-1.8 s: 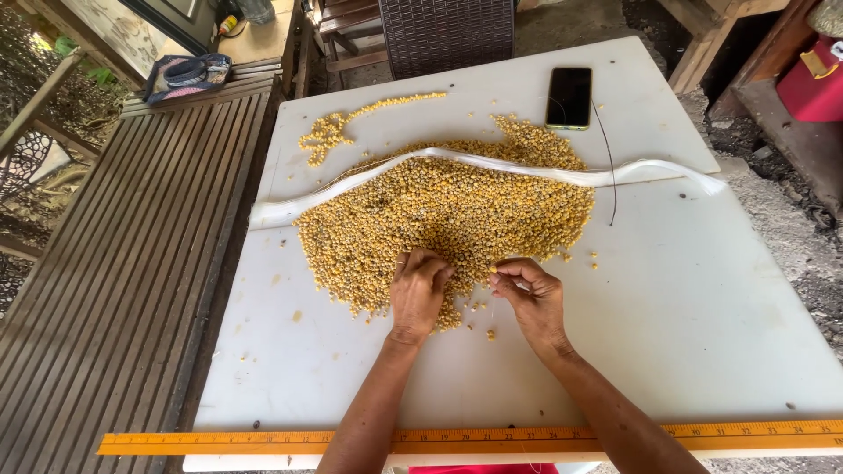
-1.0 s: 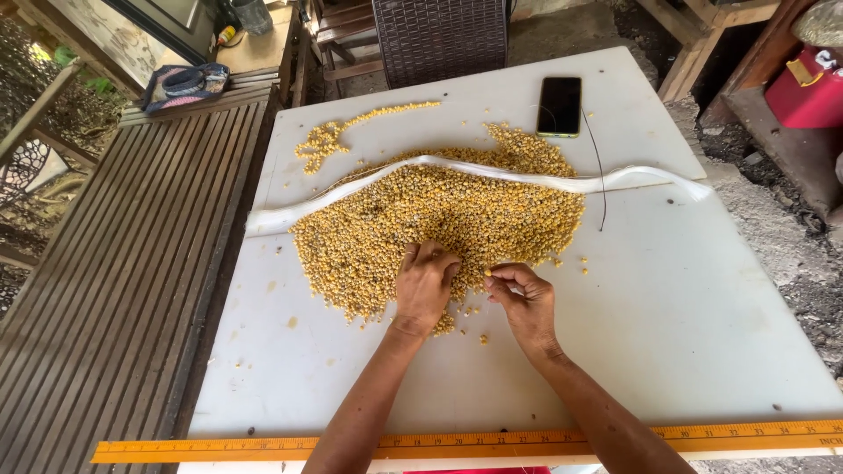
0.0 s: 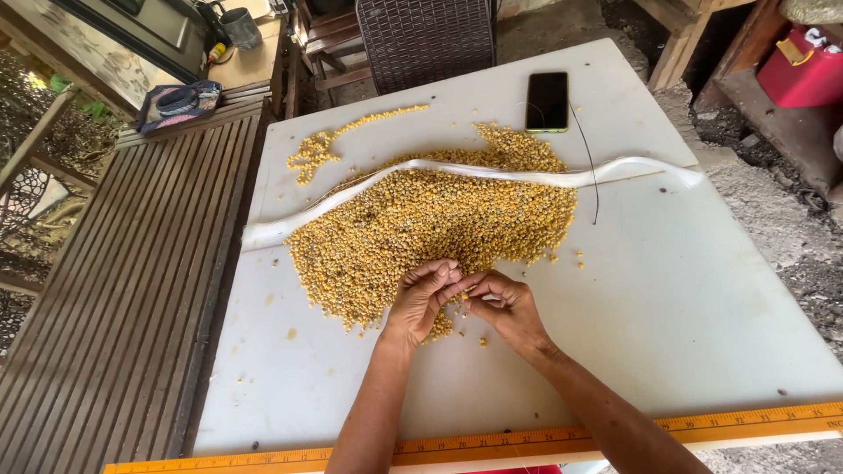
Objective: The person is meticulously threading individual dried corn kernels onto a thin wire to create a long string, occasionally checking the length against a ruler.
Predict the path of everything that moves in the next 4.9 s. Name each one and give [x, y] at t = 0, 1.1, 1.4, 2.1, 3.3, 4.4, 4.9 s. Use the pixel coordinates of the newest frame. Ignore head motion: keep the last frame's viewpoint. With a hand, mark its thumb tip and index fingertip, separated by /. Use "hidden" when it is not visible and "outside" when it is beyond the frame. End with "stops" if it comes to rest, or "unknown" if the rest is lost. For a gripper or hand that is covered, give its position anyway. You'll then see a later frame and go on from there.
left hand: [448, 266]/[453, 261] [460, 278]/[460, 270] [436, 285]/[442, 282] [431, 286]/[426, 290] [442, 282]/[439, 268] [422, 271]/[425, 264] [402, 286]/[416, 287]
right hand: [461, 302]/[464, 299] [462, 293]/[462, 287] [473, 286]/[473, 279] [475, 285]/[472, 279] [454, 310]/[456, 305] [456, 304]/[458, 301] [459, 299]/[462, 296]

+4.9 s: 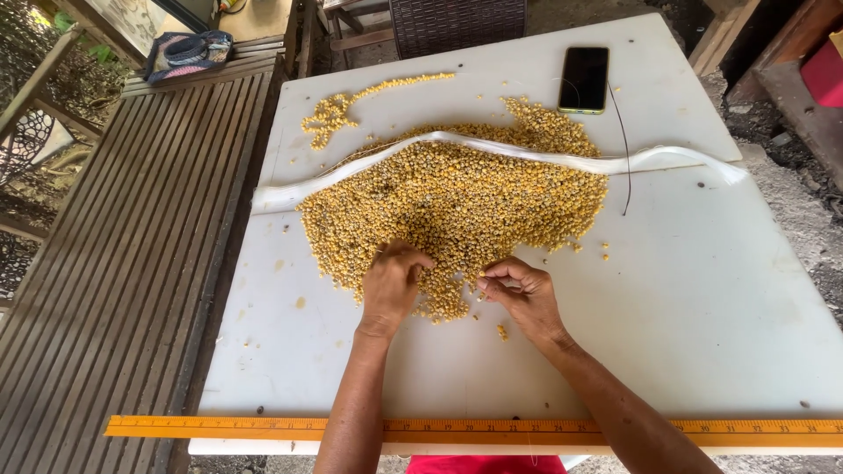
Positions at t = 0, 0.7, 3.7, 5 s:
thin wire strung with yellow kernels: [502, 330] [502, 331] [497, 331] [493, 348]

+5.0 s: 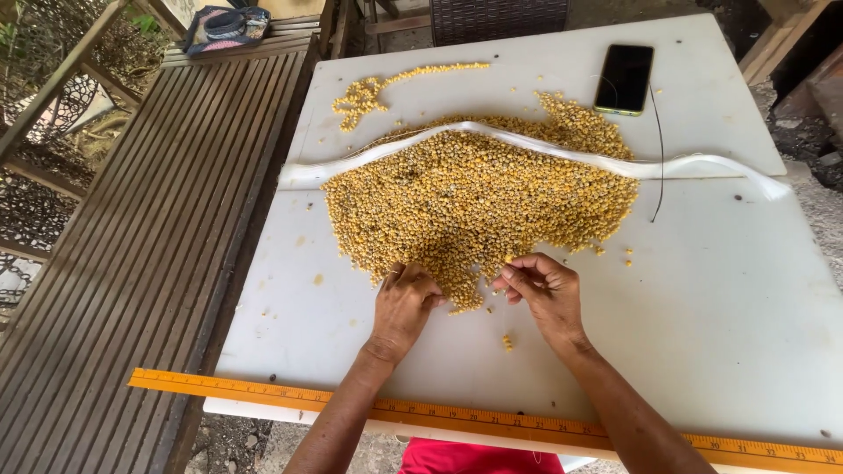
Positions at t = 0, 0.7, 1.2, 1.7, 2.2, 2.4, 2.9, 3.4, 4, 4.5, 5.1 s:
thin wire strung with yellow kernels: [507, 342] [507, 340] [507, 339] [506, 340] [506, 340] [505, 339] [509, 340] [528, 321] stops
left hand: [443, 300]/[437, 298] [474, 256]/[470, 233] [480, 278]/[480, 242] [480, 282]/[483, 247] [481, 272]/[483, 260] [483, 271]/[482, 263] [512, 304]/[498, 289] [475, 191]/[466, 191] [433, 171]/[421, 181] [481, 279]/[477, 284] [479, 286]/[482, 285]
right hand: [502, 269]/[505, 267] [484, 282]/[491, 277] [483, 296]/[488, 292] [482, 297]/[486, 292] [480, 292]/[484, 287] [477, 292]/[478, 276] [522, 264]/[522, 252] [530, 249]/[533, 244] [521, 257]/[520, 254] [517, 262]/[518, 259] [514, 265]/[519, 264]

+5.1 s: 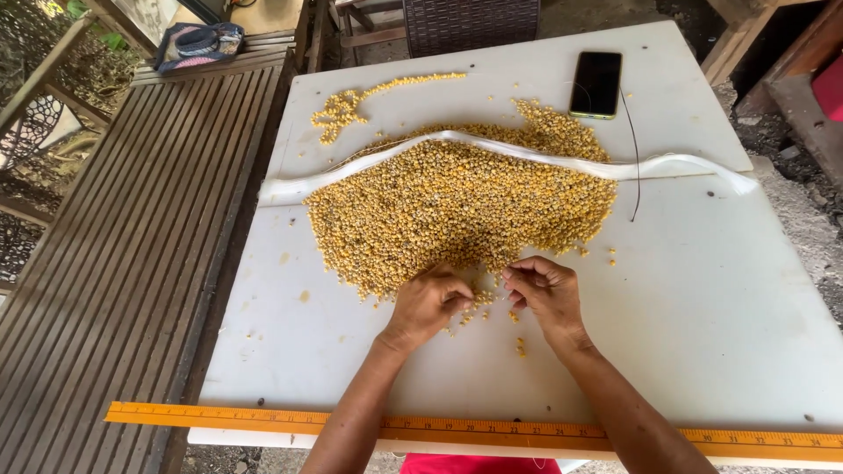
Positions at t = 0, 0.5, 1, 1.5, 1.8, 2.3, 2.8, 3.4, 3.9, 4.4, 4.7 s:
left hand: [467, 295]/[470, 295] [466, 314]/[466, 309] [453, 272]/[452, 267] [460, 268]/[469, 271] [461, 269]/[469, 271] [451, 263]/[455, 262] [456, 307]/[458, 304] [456, 268]/[462, 271] [463, 273]/[469, 269] [443, 288]/[442, 284] [443, 286]/[441, 287]
right hand: [501, 273]/[506, 271] [504, 274]/[507, 271] [474, 297]/[475, 291] [467, 306]/[470, 301] [468, 303]/[471, 298] [477, 292]/[478, 289] [480, 286]/[484, 283] [469, 306]/[471, 301] [467, 299]/[470, 295] [476, 289]/[479, 285] [475, 291]/[477, 288]

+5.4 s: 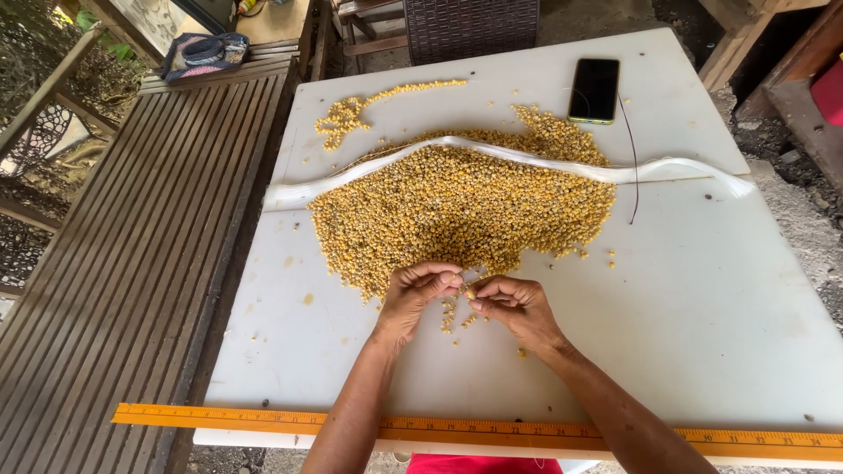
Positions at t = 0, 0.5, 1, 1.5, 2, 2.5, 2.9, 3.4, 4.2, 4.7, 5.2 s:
thin wire strung with yellow kernels: [519, 349] [520, 349] [519, 350] [526, 353] [526, 332] [526, 352] [528, 353] [514, 330] [516, 331] [515, 332] [516, 338]
left hand: [453, 273]/[457, 267] [460, 278]/[460, 257] [466, 285]/[467, 265] [469, 283]/[469, 270] [472, 316]/[468, 316] [461, 280]/[457, 259] [466, 285]/[464, 265] [453, 288]/[470, 295] [483, 285]/[479, 289] [475, 303]/[475, 300] [462, 271]/[468, 273]
right hand: [469, 305]/[473, 301] [469, 307]/[472, 300] [470, 300]/[473, 296] [477, 301]/[476, 295] [499, 277]/[502, 273] [470, 306]/[470, 301] [471, 302]/[471, 298] [500, 274]/[501, 270] [508, 269]/[508, 264] [504, 271]/[505, 267] [475, 301]/[476, 295]

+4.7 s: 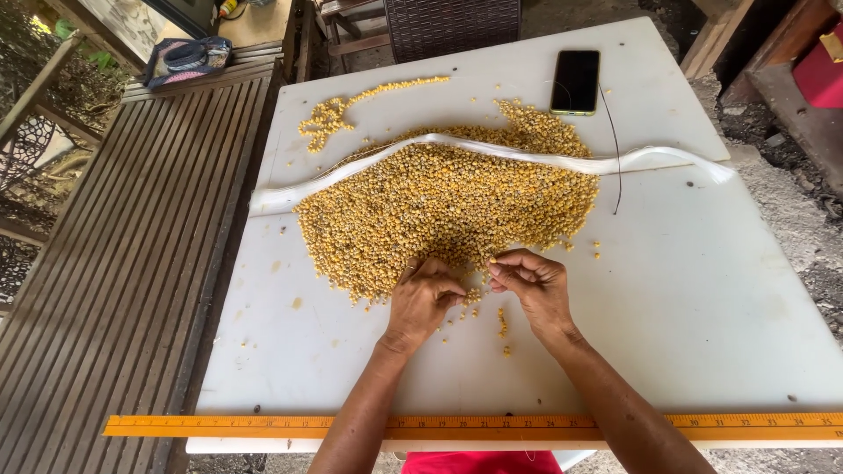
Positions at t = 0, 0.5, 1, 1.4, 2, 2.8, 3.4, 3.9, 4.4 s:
left hand: [464, 299]/[463, 296] [449, 267]/[455, 269] [452, 269]/[460, 274] [448, 262]/[452, 254] [466, 273]/[465, 275] [462, 264]/[466, 262] [447, 279]/[450, 275] [454, 291]/[448, 288] [449, 266]/[454, 264]
right hand: [490, 265]/[491, 262] [463, 297]/[464, 291] [464, 299]/[465, 293] [476, 281]/[475, 272] [488, 268]/[490, 262] [469, 286]/[471, 281] [483, 272]/[485, 265] [482, 271]/[484, 267] [460, 292]/[461, 286]

